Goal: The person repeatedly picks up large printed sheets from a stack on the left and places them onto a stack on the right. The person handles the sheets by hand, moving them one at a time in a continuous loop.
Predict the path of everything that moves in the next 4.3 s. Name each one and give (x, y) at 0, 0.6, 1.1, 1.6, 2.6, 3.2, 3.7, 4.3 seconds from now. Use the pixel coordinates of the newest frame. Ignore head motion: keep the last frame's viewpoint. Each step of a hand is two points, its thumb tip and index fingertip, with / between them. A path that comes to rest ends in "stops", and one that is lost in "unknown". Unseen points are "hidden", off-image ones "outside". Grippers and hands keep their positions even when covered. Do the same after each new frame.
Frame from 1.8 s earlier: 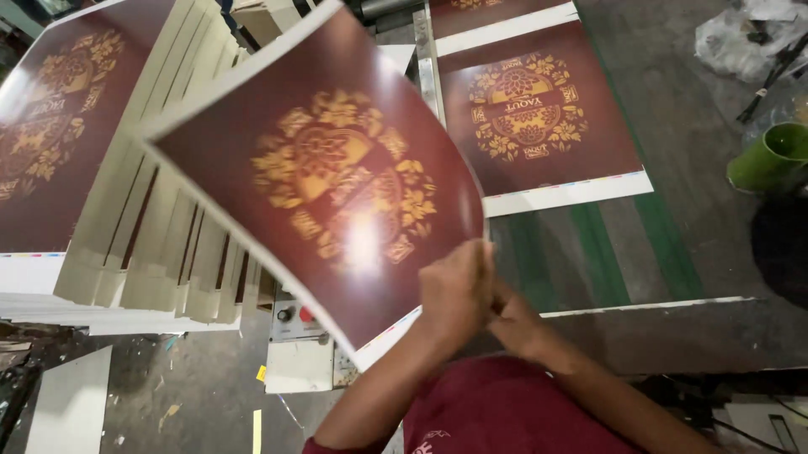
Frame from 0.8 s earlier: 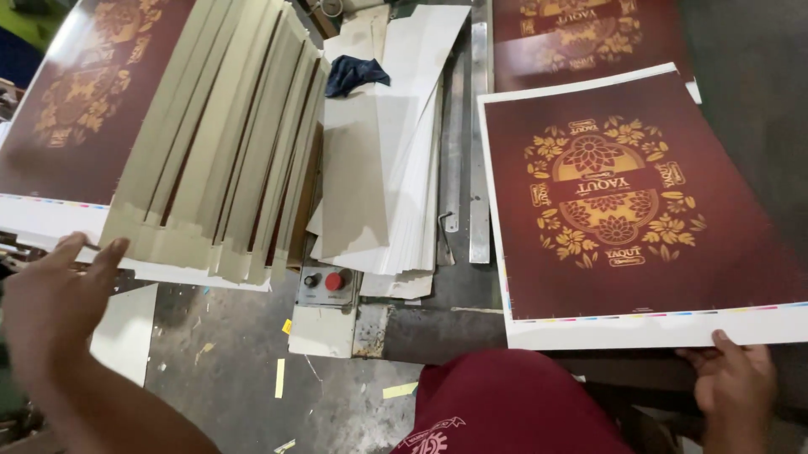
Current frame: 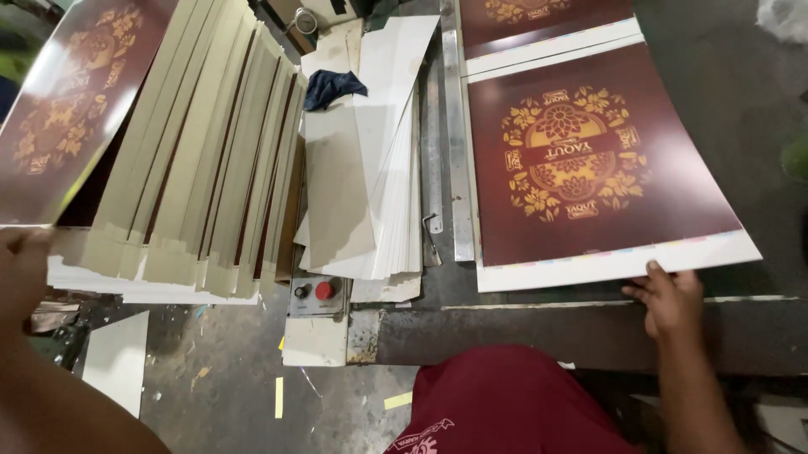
maroon and gold printed sheet: (571, 154) (526, 43) (526, 43) (526, 43) (526, 43) (526, 43) hidden hidden
maroon and gold printed sheet: (73, 91) (151, 144) (363, 163) (522, 178) (569, 167) (499, 25) stops
maroon and gold printed sheet: hidden hidden (54, 92) (54, 92) (51, 133) (128, 149) (374, 142) (491, 181)
left hand: (44, 234)/(48, 249) (301, 235)/(305, 235) (541, 266)/(521, 244) (172, 210)/(172, 216) (67, 241)/(80, 263) (305, 261)/(307, 258) (544, 263)/(530, 263) (231, 212)/(239, 212)
right hand: (651, 265)/(655, 253) (567, 277)/(564, 258) (524, 274)/(519, 269) (632, 293)/(636, 281) (659, 296)/(666, 282) (625, 257)/(636, 242) (509, 300)/(511, 282) (610, 285)/(613, 270)

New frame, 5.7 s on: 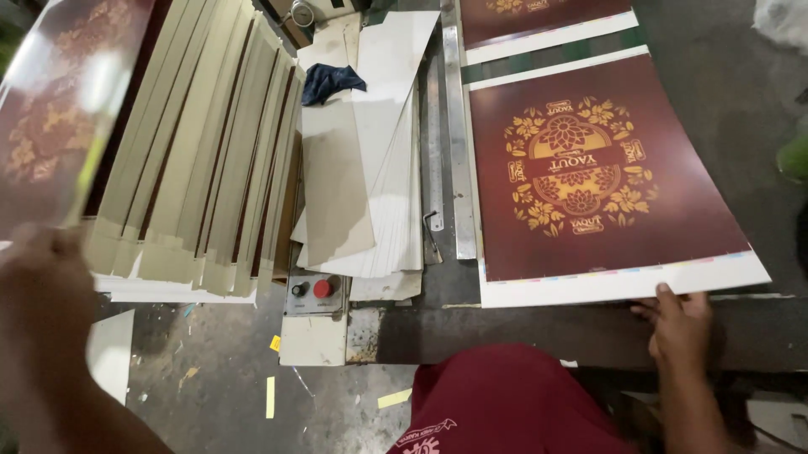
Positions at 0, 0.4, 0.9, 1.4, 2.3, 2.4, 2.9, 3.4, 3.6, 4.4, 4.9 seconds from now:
maroon and gold printed sheet: (578, 166) (569, 110) (536, 24) (536, 24) (536, 24) (536, 24) (536, 24) hidden hidden hidden hidden
maroon and gold printed sheet: hidden (100, 109) (194, 157) (385, 129) (588, 183) (586, 184) (563, 138) (554, 86) stops
maroon and gold printed sheet: hidden outside outside outside outside outside (37, 112) (36, 122) (34, 133) (486, 167) (540, 178)
right hand: (660, 284)/(668, 272) (643, 197)/(650, 184) (542, 248)/(538, 225) (552, 260)/(544, 256) (699, 322)/(702, 310) (692, 323)/(695, 311) (644, 248)/(649, 234) (620, 268)/(620, 253) (565, 260)/(561, 244) (617, 287)/(618, 278) (680, 313)/(685, 296)

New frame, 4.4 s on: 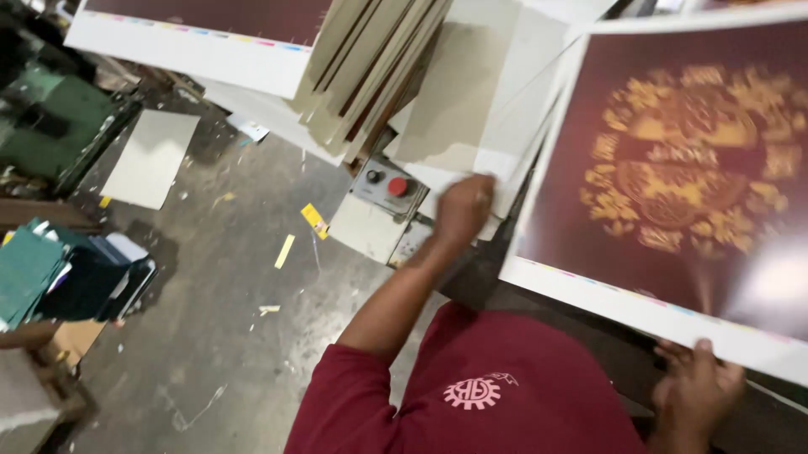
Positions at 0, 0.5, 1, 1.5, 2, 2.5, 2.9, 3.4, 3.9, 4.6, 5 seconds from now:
maroon and gold printed sheet: (694, 158) (758, 202) (797, 184) outside outside outside outside outside outside outside hidden
maroon and gold printed sheet: (202, 19) (202, 19) (202, 19) (202, 19) outside outside outside outside (804, 184) outside outside
left hand: (489, 192)/(490, 189) (372, 178)/(354, 179) (376, 181)/(367, 179) (357, 182)/(346, 178) (314, 113)/(276, 84) (327, 85)/(299, 90) outside (666, 276)/(697, 217) (402, 161)/(405, 122) (358, 144)/(353, 116) (540, 197)/(557, 179)
right hand: (704, 344)/(708, 336) (753, 401)/(769, 388) (754, 390)/(760, 386) (767, 302)/(768, 296) (741, 286)/(752, 276) (688, 277)/(685, 259) (642, 240)/(637, 218) (664, 269)/(679, 253) (779, 356)/(790, 350) (779, 247)/(788, 240) (669, 242)/(678, 211)

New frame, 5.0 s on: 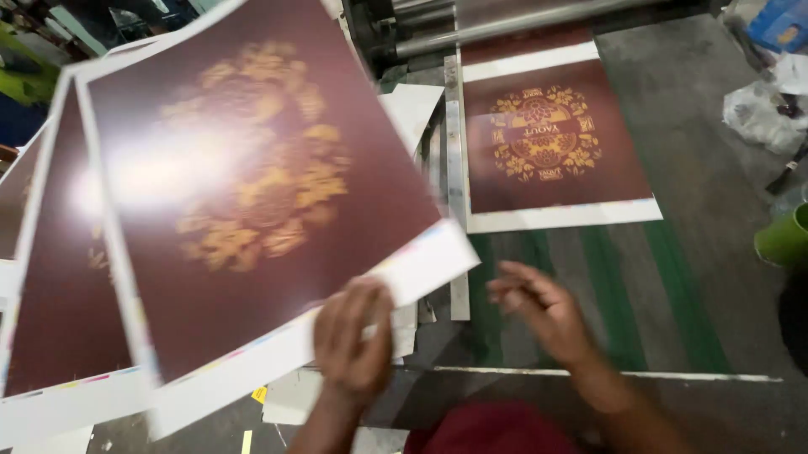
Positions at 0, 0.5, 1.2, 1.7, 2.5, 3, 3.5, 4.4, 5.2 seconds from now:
maroon and gold printed sheet: (252, 158) (503, 201) (568, 237) (557, 197) (515, 118) (515, 118) (515, 118) (515, 118) hidden
maroon and gold printed sheet: (63, 240) (63, 240) (272, 184) (260, 175) (458, 232) (506, 249) (571, 252) (491, 139) (491, 139)
maroon and gold printed sheet: hidden (100, 138) (100, 138) (100, 138) (100, 138) (100, 138) (100, 138) (58, 164) (388, 224)
left hand: (383, 306)/(384, 290) (416, 349)/(394, 293) (296, 335)/(301, 306) (276, 315)/(275, 292) (508, 362)/(504, 335) (288, 281)/(286, 272) (111, 295)/(72, 294) (48, 266)/(52, 282) (531, 310)/(516, 292)
right hand: (523, 288)/(518, 263) (623, 326)/(621, 314) (688, 366)/(696, 352) (650, 304)/(652, 295) (517, 352)/(512, 337) (665, 359)/(669, 340) (743, 396)/(739, 383) (658, 318)/(672, 309) (533, 313)/(530, 315)

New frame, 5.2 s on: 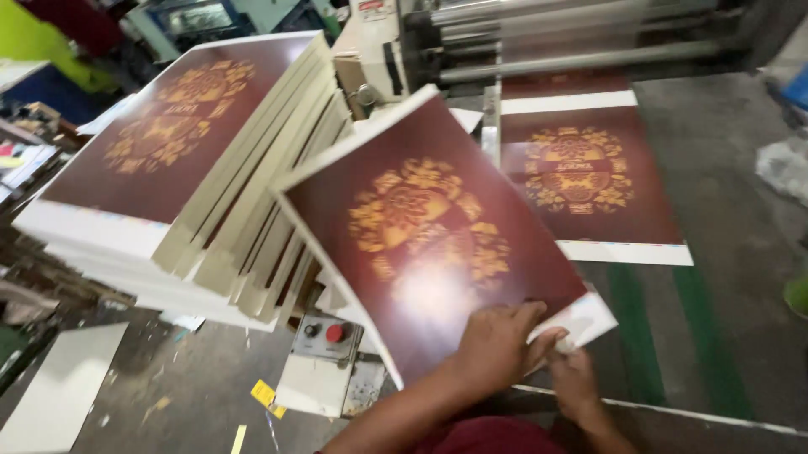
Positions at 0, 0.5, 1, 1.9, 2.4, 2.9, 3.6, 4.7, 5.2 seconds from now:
maroon and gold printed sheet: (427, 233) (558, 263) (628, 294) (597, 226) (598, 179) (598, 179) (598, 179) hidden hidden
maroon and gold printed sheet: (177, 116) (177, 116) (187, 116) (241, 146) (280, 163) (451, 201) (610, 279) (682, 174) (682, 174)
maroon and gold printed sheet: hidden hidden hidden (286, 187) (368, 179) (239, 157) (244, 198) (494, 204) (552, 255)
left hand: (558, 329)/(544, 310) (195, 219)/(157, 205) (151, 244)/(138, 241) (233, 230)/(229, 258) (360, 281)/(339, 267) (558, 355)/(544, 312) (323, 318)/(330, 282) (515, 366)/(526, 334) (448, 327)/(442, 290)
right hand: (548, 346)/(545, 348) (667, 393)/(675, 372) (755, 431)/(730, 420) (657, 326)/(655, 320) (584, 331)/(581, 314) (593, 351)/(589, 340) (726, 439)/(735, 423) (576, 383)/(573, 356) (621, 389)/(621, 378)

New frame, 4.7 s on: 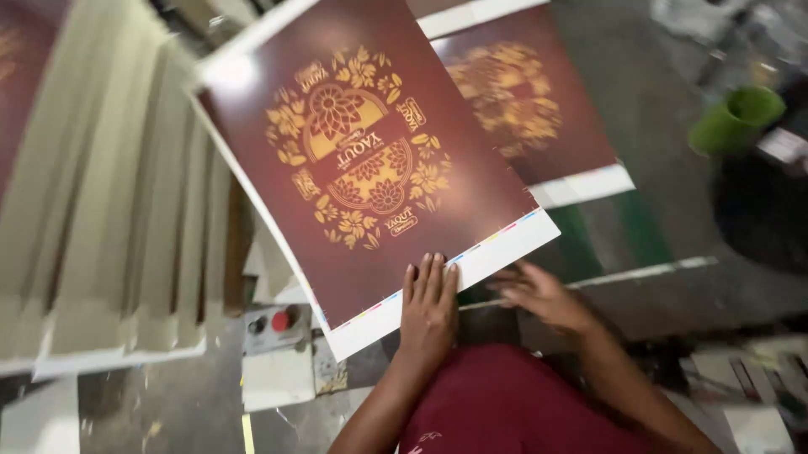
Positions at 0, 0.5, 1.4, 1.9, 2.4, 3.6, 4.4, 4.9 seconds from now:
maroon and gold printed sheet: (357, 149) (447, 175) (525, 179) (500, 158) (445, 26) stops
maroon and gold printed sheet: (19, 63) (19, 63) (19, 63) outside outside (455, 174) (527, 172) (492, 131)
left hand: (449, 296)/(449, 263) (365, 295)/(341, 262) outside outside outside (18, 305)/(12, 308) outside unknown
right hand: (511, 283)/(505, 256) (553, 268)/(551, 258) (630, 281)/(637, 269) (584, 254)/(587, 243) (564, 254)/(568, 240) (569, 273)/(569, 265) (639, 286)/(644, 271) (588, 216)/(590, 206)

